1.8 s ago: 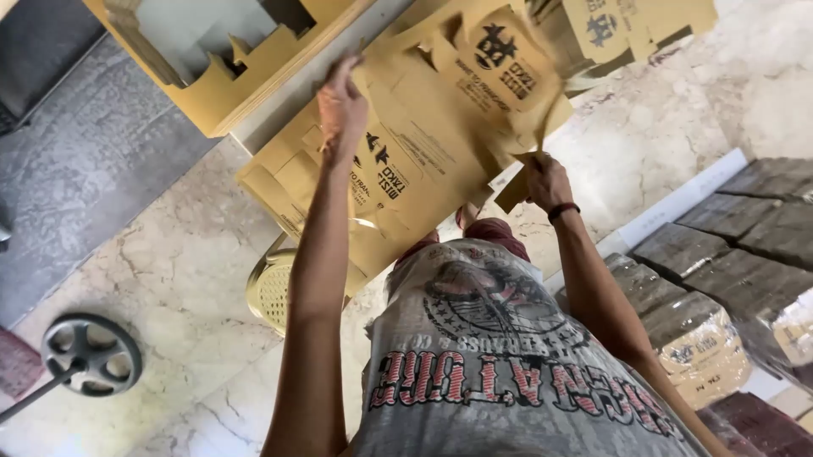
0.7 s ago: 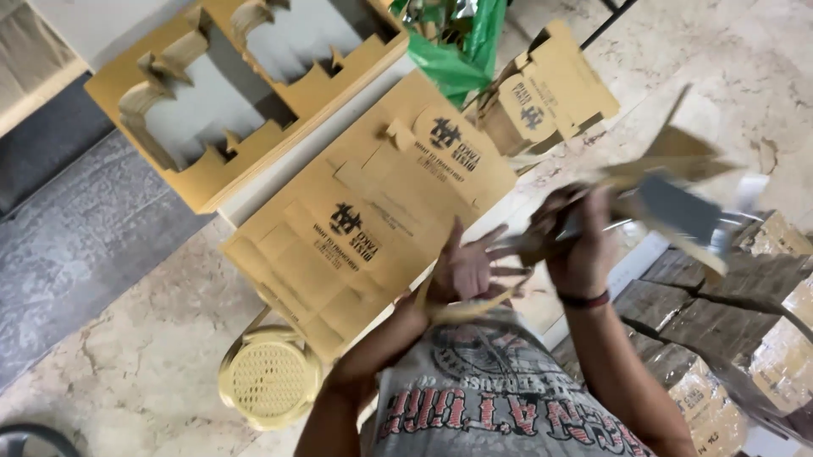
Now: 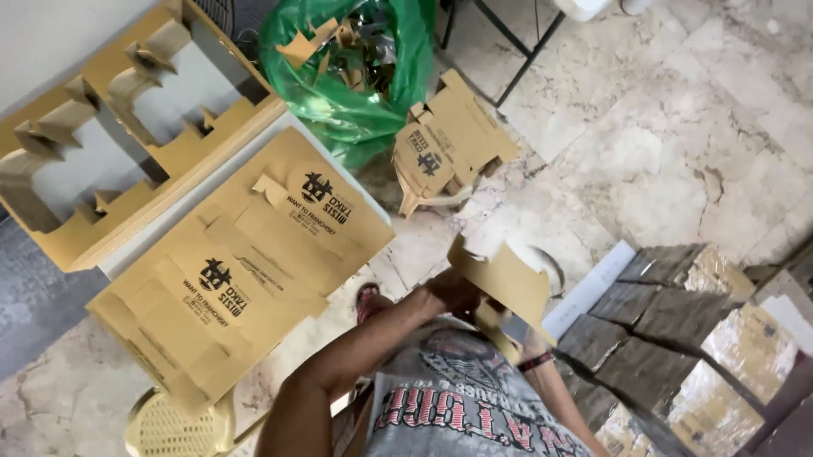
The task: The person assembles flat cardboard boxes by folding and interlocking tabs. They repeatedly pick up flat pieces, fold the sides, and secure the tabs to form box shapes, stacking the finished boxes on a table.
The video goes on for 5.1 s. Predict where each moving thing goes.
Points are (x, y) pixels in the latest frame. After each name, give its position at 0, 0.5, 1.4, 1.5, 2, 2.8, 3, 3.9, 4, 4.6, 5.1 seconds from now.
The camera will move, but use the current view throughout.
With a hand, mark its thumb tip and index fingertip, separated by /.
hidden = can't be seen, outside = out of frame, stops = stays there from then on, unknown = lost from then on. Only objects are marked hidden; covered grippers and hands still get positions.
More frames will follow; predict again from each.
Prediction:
cardboard offcut strips with silver backing: (502, 289) (502, 276) (475, 141) (468, 138) (473, 153) (361, 47) (352, 64) stops
printed die-cut box blank: (292, 218) (292, 218) (292, 218) (292, 218) (292, 218) (292, 218) (292, 218) (292, 218) (286, 221) (252, 302) (284, 225)
left hand: (510, 305)/(501, 302) (471, 286)/(461, 295) (462, 128)/(423, 95) (456, 140)/(435, 101) (428, 150)/(436, 107) (364, 37)/(338, 32) (373, 73)/(353, 58) (257, 188)/(252, 180) (259, 188)/(262, 190) (227, 257)/(240, 239) (192, 159)/(163, 129)
right hand: (523, 304)/(506, 305) (533, 259)/(516, 260) (457, 159)/(462, 161) (445, 160)/(446, 164) (447, 103)/(442, 108) (561, 237)/(560, 247) (549, 242)/(543, 250) (491, 310)/(491, 302) (482, 314)/(484, 306) (293, 300)/(291, 292) (349, 225)/(354, 233)

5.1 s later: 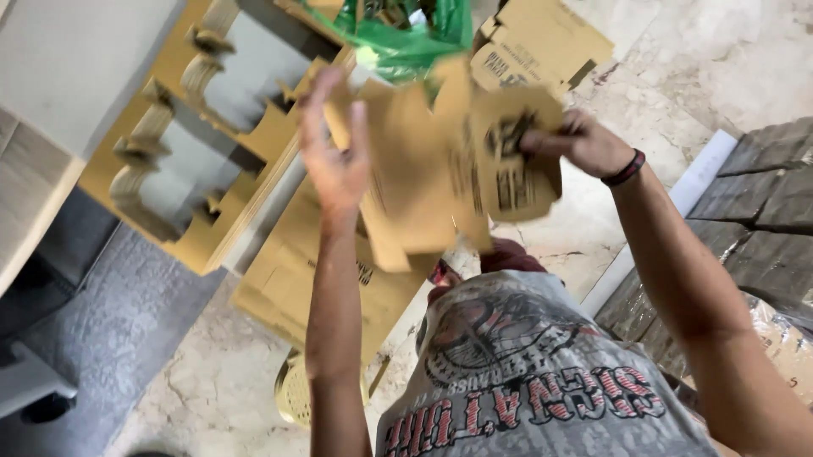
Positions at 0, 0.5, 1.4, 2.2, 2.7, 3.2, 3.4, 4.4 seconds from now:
printed die-cut box blank: (438, 165) (564, 19) (530, 56) stops
left hand: (360, 102)/(330, 72) (405, 144)/(384, 127) (401, 135)/(382, 117) (398, 141)/(378, 125) (324, 368)/(313, 370) (335, 363)/(317, 361) (322, 362)/(300, 365) (242, 299)/(244, 284)
right hand: (522, 144)/(526, 152) (541, 74)/(533, 79) (589, 72)/(602, 29) (548, 77)/(557, 60) (481, 160)/(484, 157) (499, 162)/(500, 158) (500, 158)/(497, 154) (488, 162)/(491, 168)

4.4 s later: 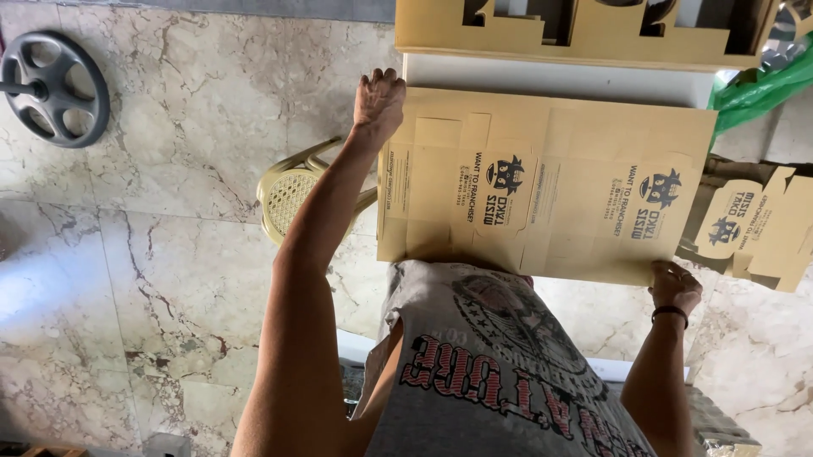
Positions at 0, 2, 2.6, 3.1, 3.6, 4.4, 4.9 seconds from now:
bundle of printed cardboard sheets: (544, 185) (476, 153) (456, 155) (549, 175) (557, 191) (546, 205) (520, 188)
left hand: (385, 102)/(398, 91) (405, 97)/(402, 87) (408, 105)/(393, 88) (391, 167)/(395, 150) (455, 226)/(464, 182) (443, 209)/(425, 160) (425, 202)/(422, 163)

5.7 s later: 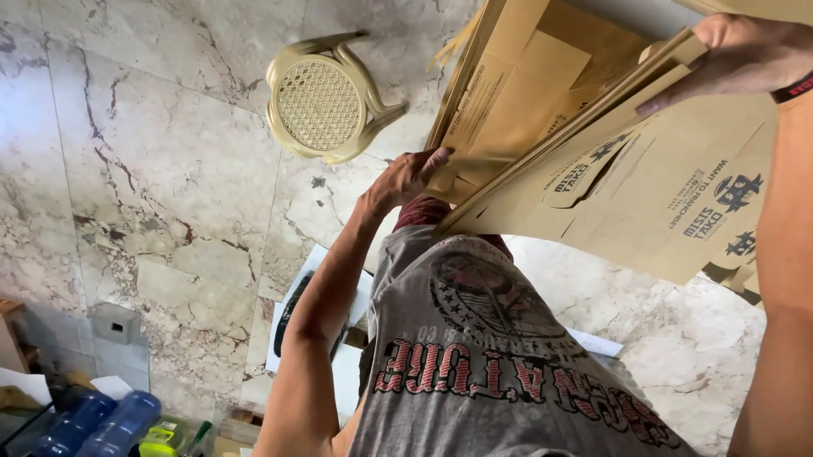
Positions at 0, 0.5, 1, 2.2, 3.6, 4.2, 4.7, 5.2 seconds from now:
bundle of printed cardboard sheets: (635, 184) (639, 187) (651, 175) (683, 222) (641, 196) (584, 164) (583, 173) (619, 177)
left hand: (441, 159)/(455, 146) (454, 207)/(469, 200) (504, 227)/(505, 188) (472, 190)/(490, 173) (456, 180)/(449, 169) (427, 236)/(424, 227) (660, 256)/(691, 191) (651, 244)/(703, 181)
right hand: (640, 115)/(656, 95) (643, 110)/outside unknown

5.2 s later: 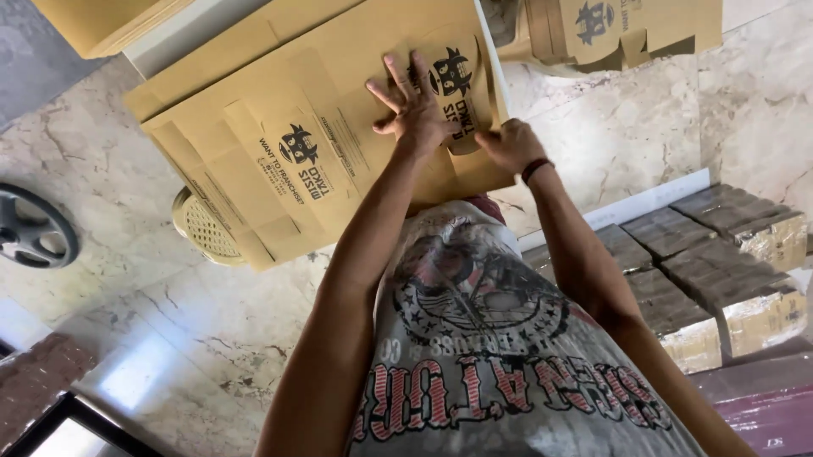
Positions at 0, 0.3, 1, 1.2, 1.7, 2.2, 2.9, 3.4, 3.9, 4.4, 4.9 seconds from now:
bundle of printed cardboard sheets: (333, 127) (340, 115) (343, 138) (332, 144) (338, 127) (350, 145) (356, 145) (366, 149) (370, 145) stops
left hand: (453, 130)/(409, 56) (453, 132)/(417, 56) (444, 116)/(456, 74) (438, 120)/(454, 71) (407, 150)/(421, 119) (370, 195)/(415, 143) (384, 189)/(435, 158) (388, 189)/(434, 158) (405, 169)/(442, 143) (443, 171)/(455, 107) (434, 163)/(456, 110)
right hand: (473, 142)/(498, 150) (472, 133)/(495, 146) (412, 26)/(447, 50) (412, 18)/(445, 66) (534, 139)/(557, 141) (363, 228)/(377, 251) (393, 203)/(389, 230) (411, 207)/(402, 226) (422, 197)/(432, 188) (440, 181)/(434, 192) (439, 181)/(433, 178)

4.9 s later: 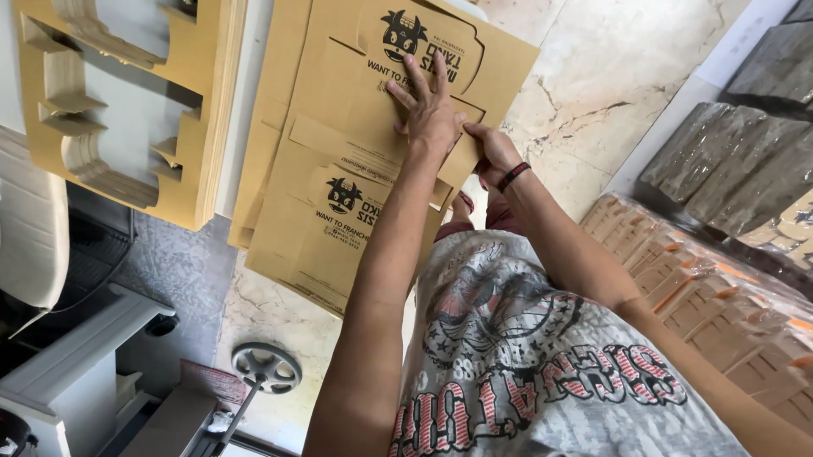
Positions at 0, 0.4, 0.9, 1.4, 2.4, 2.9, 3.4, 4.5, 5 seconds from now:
bundle of printed cardboard sheets: (379, 142) (382, 146) (374, 150) (384, 143) (358, 219) (369, 192) (371, 184) (370, 191) (368, 181)
left hand: (454, 114)/(434, 50) (438, 117)/(438, 51) (351, 158)/(314, 139) (300, 211)/(275, 193) (368, 270)/(362, 227) (419, 227)/(377, 186) (425, 228)/(377, 186) (409, 229)/(388, 183) (377, 232)/(399, 196)
right hand: (464, 123)/(459, 127) (461, 133)/(463, 139) (469, 169)/(470, 182) (410, 251)/(438, 228) (398, 308)/(403, 328) (422, 248)/(426, 236) (419, 247)/(422, 244) (413, 245)/(410, 243) (417, 240)/(415, 238)

